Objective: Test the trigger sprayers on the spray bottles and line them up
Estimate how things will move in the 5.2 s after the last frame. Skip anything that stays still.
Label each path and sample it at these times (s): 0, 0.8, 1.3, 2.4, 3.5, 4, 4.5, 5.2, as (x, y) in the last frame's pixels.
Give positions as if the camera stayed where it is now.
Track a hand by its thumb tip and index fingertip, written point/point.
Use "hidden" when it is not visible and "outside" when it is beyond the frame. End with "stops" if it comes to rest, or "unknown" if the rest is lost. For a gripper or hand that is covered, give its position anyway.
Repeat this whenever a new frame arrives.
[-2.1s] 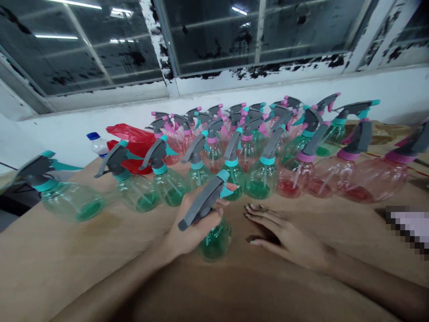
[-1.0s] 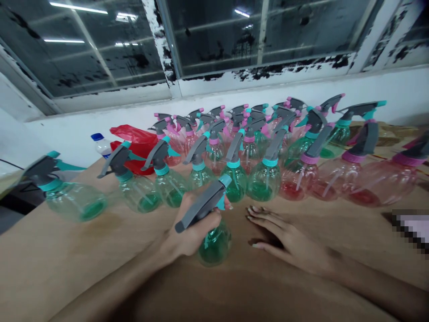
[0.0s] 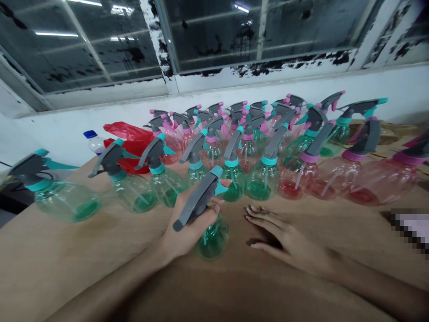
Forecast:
green spray bottle with grey and teal trigger: (207, 217) (207, 218) (205, 222) (207, 218) (205, 226) (206, 218) (207, 217) (205, 225)
left hand: (217, 204)/(228, 188) (219, 205)/(226, 182) (213, 208)/(222, 203) (216, 204)/(223, 190) (213, 214)/(218, 212) (217, 200)/(219, 199) (217, 201)/(223, 191) (216, 245)/(204, 209)

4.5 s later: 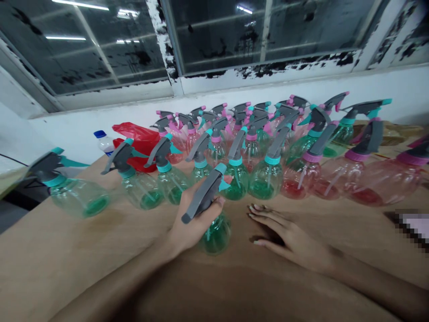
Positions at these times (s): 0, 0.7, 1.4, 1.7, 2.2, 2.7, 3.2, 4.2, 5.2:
green spray bottle with grey and teal trigger: (212, 213) (210, 220) (96, 216) (107, 195) (104, 191) (103, 185) stops
green spray bottle with grey and teal trigger: (136, 181) (136, 181) (136, 181) (136, 181) (137, 188) (125, 228) (197, 234) (231, 211) (230, 209)
left hand: (222, 197)/(227, 188) (221, 239)/(209, 206) (95, 226)/(88, 212) (105, 202)/(95, 193) (101, 202)/(87, 188) (118, 239)/(117, 200) (221, 235)/(221, 196) (244, 195)/(255, 176) (239, 200)/(254, 181)
right hand: (259, 243)/(249, 214) (259, 245)/(248, 216) (144, 228)/(152, 203) (126, 204)/(138, 175) (125, 202)/(142, 175) (122, 252)/(140, 209) (186, 271)/(192, 221) (260, 254)/(251, 213) (259, 246)/(250, 218)

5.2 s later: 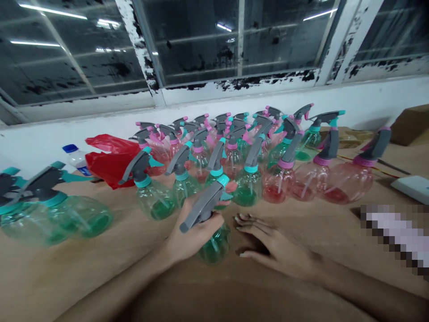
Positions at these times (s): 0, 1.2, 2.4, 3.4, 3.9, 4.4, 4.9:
left hand: (220, 214)/(234, 193) (219, 215)/(235, 191) (216, 208)/(232, 198) (220, 212)/(233, 191) (219, 213)/(236, 192) (221, 212)/(236, 192) (216, 214)/(227, 212)

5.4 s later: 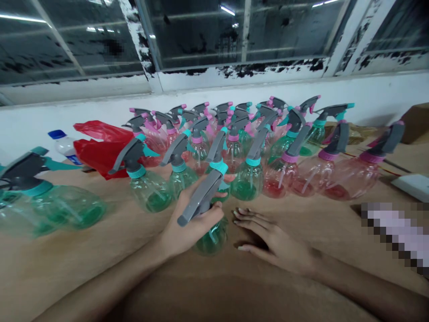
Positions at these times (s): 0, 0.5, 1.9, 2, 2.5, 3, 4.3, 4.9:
green spray bottle with grey and teal trigger: (208, 214) (211, 221) (213, 222) (213, 222) (209, 230) (213, 223) stops
left hand: (221, 206)/(233, 176) (233, 227)/(232, 190) (232, 215)/(241, 183) (232, 215)/(241, 186) (229, 218)/(236, 215) (230, 211)/(238, 190) (230, 211)/(238, 194) (229, 214)/(236, 212)

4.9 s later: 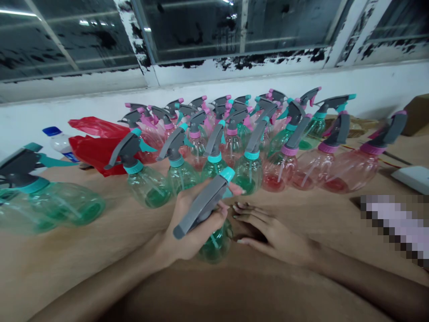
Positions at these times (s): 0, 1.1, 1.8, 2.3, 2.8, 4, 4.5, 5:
green spray bottle with grey and teal trigger: (210, 219) (211, 219) (211, 218) (211, 218) (207, 224) (165, 240) (87, 234) (96, 202)
left hand: (227, 207)/(234, 205) (227, 204)/(229, 206) (226, 206)/(234, 191) (226, 205)/(235, 188) (224, 210)/(229, 208) (170, 239)/(168, 208) (69, 245)/(70, 234) (85, 205)/(89, 196)
right hand: (243, 243)/(233, 215) (243, 244)/(233, 215) (244, 244)/(233, 216) (244, 244)/(233, 215) (243, 244)/(233, 216) (163, 287)/(179, 225) (75, 278)/(103, 221) (124, 215)/(147, 199)

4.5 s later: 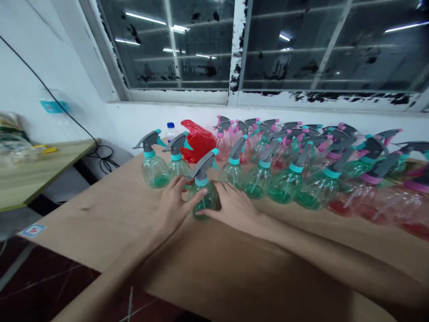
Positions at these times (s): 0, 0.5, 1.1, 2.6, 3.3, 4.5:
green spray bottle with grey and teal trigger: (202, 190) (203, 171) (205, 163) stops
green spray bottle with grey and teal trigger: (233, 167) (233, 167) (234, 168) (300, 219) (305, 218) (303, 213)
left hand: (204, 190)/(197, 185) (206, 171)/(200, 166) (202, 169)/(199, 163) (335, 208)/(336, 186) (346, 210)/(369, 192) (321, 207)/(338, 190)
right hand: (200, 213)/(210, 185) (235, 183)/(243, 178) (229, 176)/(241, 157) (297, 249)/(301, 207) (298, 254)/(291, 211) (322, 243)/(311, 216)

